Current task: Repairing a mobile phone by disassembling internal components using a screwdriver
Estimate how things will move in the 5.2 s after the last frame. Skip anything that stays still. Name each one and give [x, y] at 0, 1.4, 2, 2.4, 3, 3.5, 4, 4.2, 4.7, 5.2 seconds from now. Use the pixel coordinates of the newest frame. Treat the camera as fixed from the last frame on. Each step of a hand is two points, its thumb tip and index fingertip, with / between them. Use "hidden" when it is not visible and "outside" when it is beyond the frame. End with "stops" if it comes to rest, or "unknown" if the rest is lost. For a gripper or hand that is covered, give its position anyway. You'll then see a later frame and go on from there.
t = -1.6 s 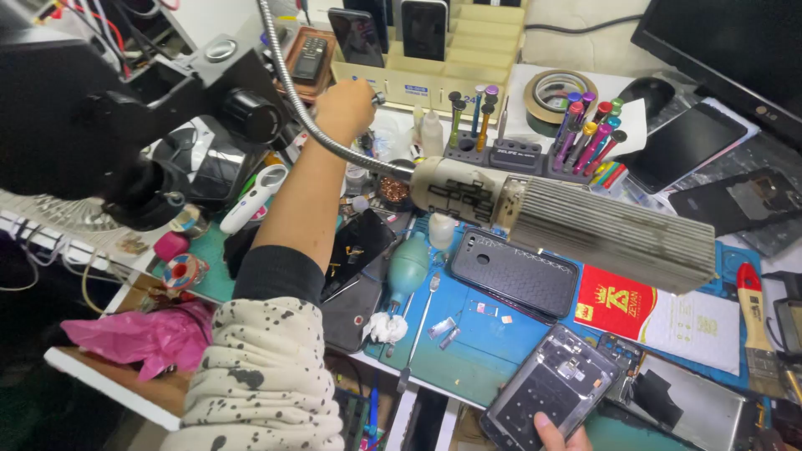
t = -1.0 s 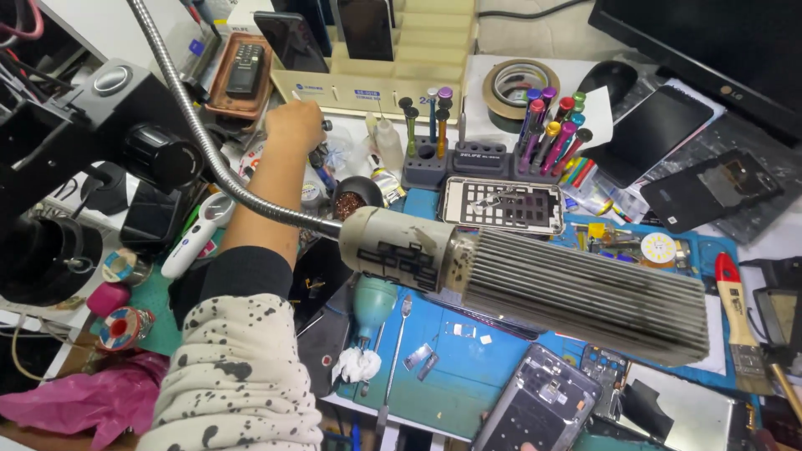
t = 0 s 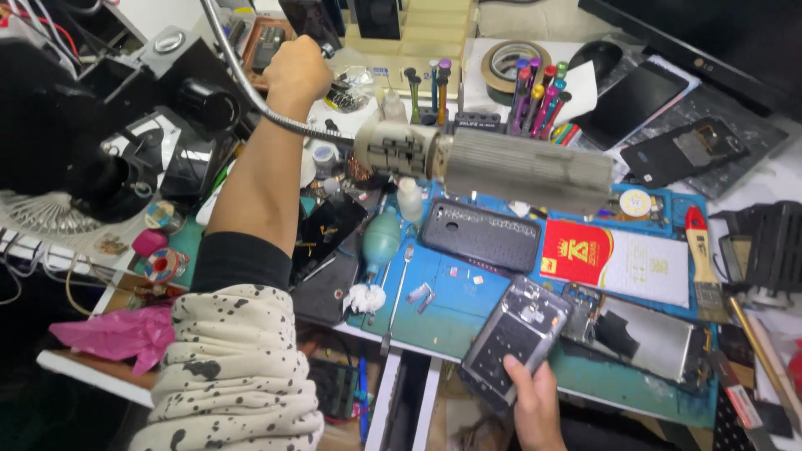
black phone with back cover removed: [516, 341] [615, 328] [607, 324] [590, 328] [524, 350] [524, 354] [523, 355] [523, 355] [521, 351] [517, 352]
gray precision screwdriver: [326, 51] [462, 253] [395, 277] [398, 282] [436, 441] [443, 450] [447, 447] [446, 444] [457, 401] [466, 401]
clear round dish of small parts: [350, 88] [478, 340] stops
left hand: [316, 73]/[312, 65] [475, 274]/[464, 255] [395, 270]/[380, 260] [397, 275]/[379, 269] [457, 429]/[433, 449] [466, 437]/outside [469, 435]/outside [467, 430]/outside [474, 407]/[431, 373] [481, 404]/[445, 374]
right hand: [512, 358]/[507, 344] [605, 352]/[606, 308] [594, 349]/[615, 305] [578, 353]/[659, 314] [516, 378]/[505, 370] [528, 374]/[519, 392] [530, 381]/[520, 399] [525, 379]/[516, 395] [516, 359]/[509, 382] [529, 367]/[502, 374]

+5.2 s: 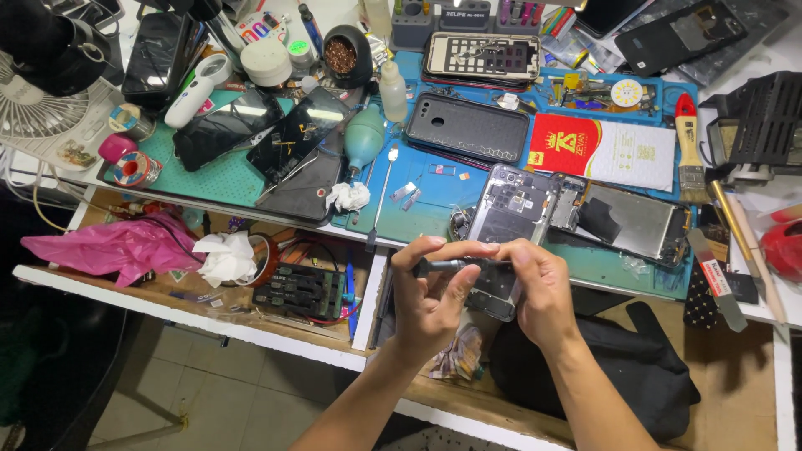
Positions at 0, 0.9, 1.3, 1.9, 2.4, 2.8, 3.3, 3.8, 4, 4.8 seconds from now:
black phone with back cover removed: [506, 236] [546, 215] [546, 215] [549, 215] [548, 214] [547, 215] [546, 216] [557, 212] [555, 213] [550, 217]
gray precision screwdriver: [456, 264] [400, 257] [400, 259] [402, 262] [399, 262] [399, 266] [396, 267] [446, 252] [445, 248] [524, 195]
left hand: [471, 269]/[435, 238] [409, 261]/[373, 244] [403, 263]/[368, 246] [406, 266]/[371, 247] [404, 264]/[368, 246] [402, 269]/[366, 251] [399, 270]/[360, 247] [461, 258]/[447, 241] [462, 254]/[449, 233] [496, 225]/[497, 180]
right hand: [518, 246]/[492, 259] [527, 252]/[547, 198] [526, 251]/[550, 194] [527, 249]/[555, 191] [528, 250]/[554, 192] [527, 250]/[553, 192] [527, 250]/[554, 193] [526, 249]/[553, 195] [529, 246]/[559, 194] [525, 243]/[559, 192]

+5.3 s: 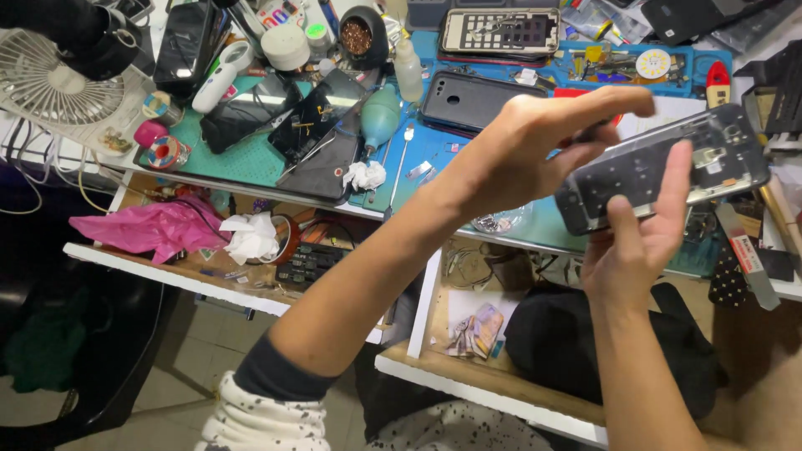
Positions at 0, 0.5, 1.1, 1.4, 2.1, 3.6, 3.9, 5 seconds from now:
black phone with back cover removed: [660, 168] [694, 172] [685, 168] [662, 173] [633, 181] [524, 211] [508, 226] [497, 255]
gray precision screwdriver: [586, 132] [653, 119] hidden hidden [549, 160] [418, 188] [442, 224] [343, 197]
left hand: [606, 151]/[642, 107] [650, 144]/[728, 90] [655, 130]/[697, 55] [618, 147]/[649, 86] [570, 164]/[610, 123] [443, 201]/[429, 156] [480, 230]/[477, 222] [319, 178]/[303, 160]
right hand: [610, 198]/[685, 147] [643, 194]/[730, 151] [635, 189]/[714, 146] [613, 197]/[682, 149] [599, 202]/[664, 157] [527, 241]/[598, 158] [507, 260]/[568, 167] [499, 254]/[510, 203]

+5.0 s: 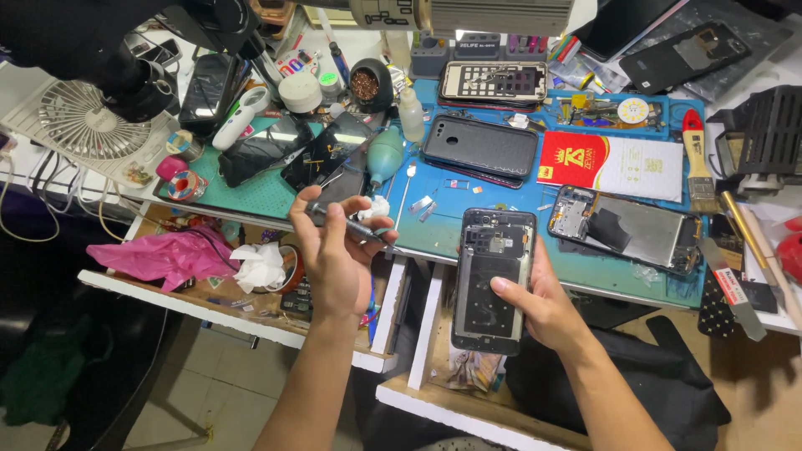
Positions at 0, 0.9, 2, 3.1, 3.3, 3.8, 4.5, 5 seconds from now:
black phone with back cover removed: [494, 281] [493, 281] [574, 242] [573, 238] stops
gray precision screwdriver: [351, 225] [354, 227] [449, 234] [476, 227] [491, 241] [496, 243] [435, 193] [422, 233]
left hand: [329, 208]/[315, 192] [343, 219]/[318, 213] [437, 239]/[462, 229] [458, 235]/[457, 221] [469, 244]/[467, 236] [485, 250]/[475, 243] [460, 196]/[459, 204] [417, 237]/[416, 239]
right hand: [496, 279]/[505, 232] [499, 278]/[505, 230] [580, 242]/[600, 200] [580, 238]/[596, 203] stops

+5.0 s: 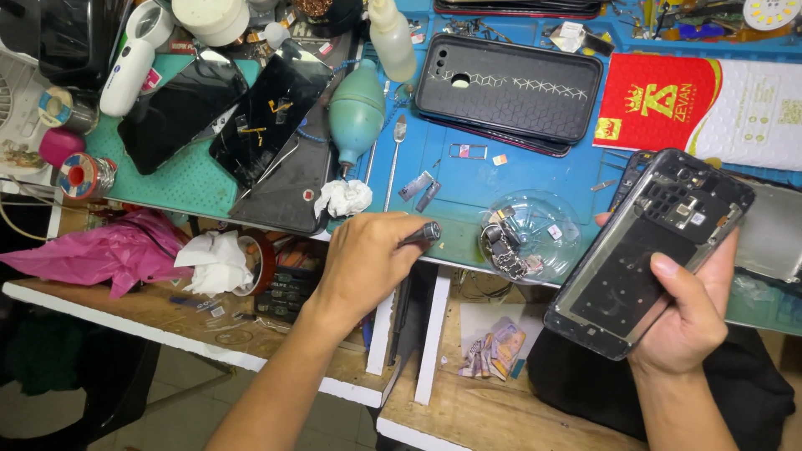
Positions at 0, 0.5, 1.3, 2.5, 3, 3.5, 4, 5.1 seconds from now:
black phone with back cover removed: [649, 253] [651, 252] [649, 253] [647, 253] [650, 249] [633, 255] stops
gray precision screwdriver: [420, 236] [389, 218] [530, 273] [515, 225] [404, 206] [390, 200] [369, 172] [350, 218]
left hand: [414, 240]/[412, 246] [407, 236]/[401, 227] [468, 254]/[493, 262] [542, 240]/[514, 248] [420, 217]/[401, 222] [415, 214]/[365, 227] [412, 189]/[400, 204] [358, 215]/[323, 183]
right hand: [663, 263]/[692, 190] [661, 262]/[692, 185] [659, 260]/[684, 192] [659, 261]/[685, 190] [662, 261]/[697, 182] [666, 262]/[636, 213] [665, 263]/[645, 205] [648, 268]/[744, 183]

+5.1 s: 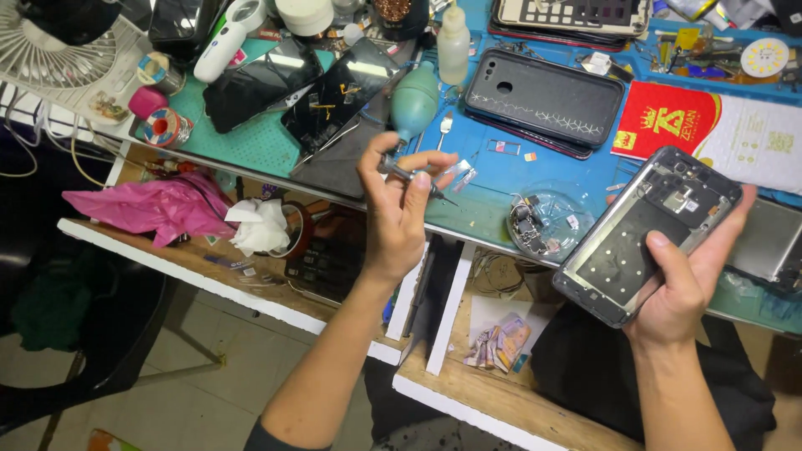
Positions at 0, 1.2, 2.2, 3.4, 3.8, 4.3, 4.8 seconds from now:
black phone with back cover removed: [647, 236] [573, 289] [591, 279] [611, 255] [647, 233] [665, 228] [666, 230]
gray precision screwdriver: [414, 178] [490, 239] [534, 307] [562, 273] [488, 265] [517, 262] [521, 261]
left hand: [421, 176]/[397, 146] [489, 235]/[455, 206] [570, 310]/[515, 315] [603, 281]/[552, 271] [528, 274]/[483, 265] [543, 273]/[526, 255] [548, 270]/[534, 248]
right hand: [657, 240]/[737, 189] [587, 295]/[560, 281] [621, 269]/[601, 288] [633, 248]/[610, 265] [640, 255]/[672, 200] [640, 254]/[708, 194] [637, 255]/[702, 196]

